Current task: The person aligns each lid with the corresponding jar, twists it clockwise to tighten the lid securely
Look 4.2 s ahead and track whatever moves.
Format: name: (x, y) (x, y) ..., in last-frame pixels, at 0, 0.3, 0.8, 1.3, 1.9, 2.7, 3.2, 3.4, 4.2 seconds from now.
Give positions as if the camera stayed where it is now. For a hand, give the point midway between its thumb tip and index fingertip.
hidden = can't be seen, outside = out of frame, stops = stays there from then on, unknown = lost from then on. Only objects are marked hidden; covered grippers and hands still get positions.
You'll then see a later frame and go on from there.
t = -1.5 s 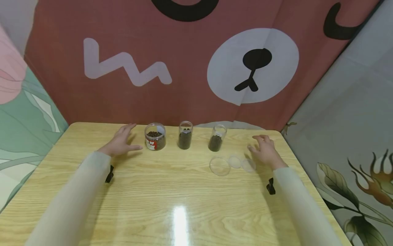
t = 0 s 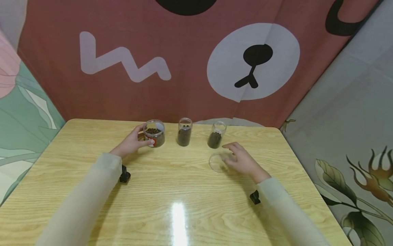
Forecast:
wide clear jar of coffee beans with red label: (155, 134) (155, 134) (155, 134) (155, 134) (155, 136) (156, 142) (160, 148) (162, 151) (167, 155)
large clear plastic lid: (219, 162) (219, 162) (219, 162) (218, 161) (218, 161) (214, 158) (212, 158) (210, 157) (207, 151)
left hand: (151, 131) (152, 131) (152, 130) (152, 130) (153, 132) (155, 139) (159, 146) (161, 147) (165, 155)
right hand: (224, 153) (218, 157) (214, 162) (213, 162) (213, 161) (211, 156) (209, 155) (208, 154) (205, 148)

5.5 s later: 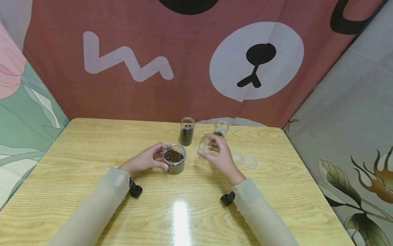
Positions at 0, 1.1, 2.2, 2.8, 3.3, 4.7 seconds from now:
large clear plastic lid: (204, 148) (201, 145) (196, 143) (188, 148) (185, 149) (179, 154)
right hand: (204, 144) (203, 140) (198, 146) (192, 152) (189, 155) (182, 160)

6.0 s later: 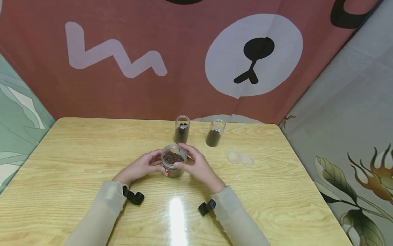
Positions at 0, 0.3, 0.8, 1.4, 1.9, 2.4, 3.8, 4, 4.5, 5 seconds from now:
right hand: (178, 154) (178, 153) (178, 154) (176, 154) (171, 153) (171, 154) (163, 154) (163, 155) stops

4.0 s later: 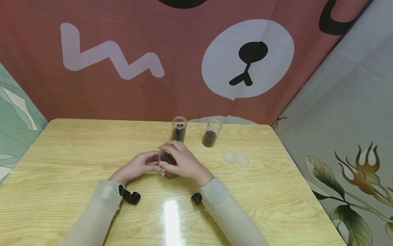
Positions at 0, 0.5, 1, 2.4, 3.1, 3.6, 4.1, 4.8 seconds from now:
right hand: (161, 156) (161, 158) (161, 158) (175, 158) stops

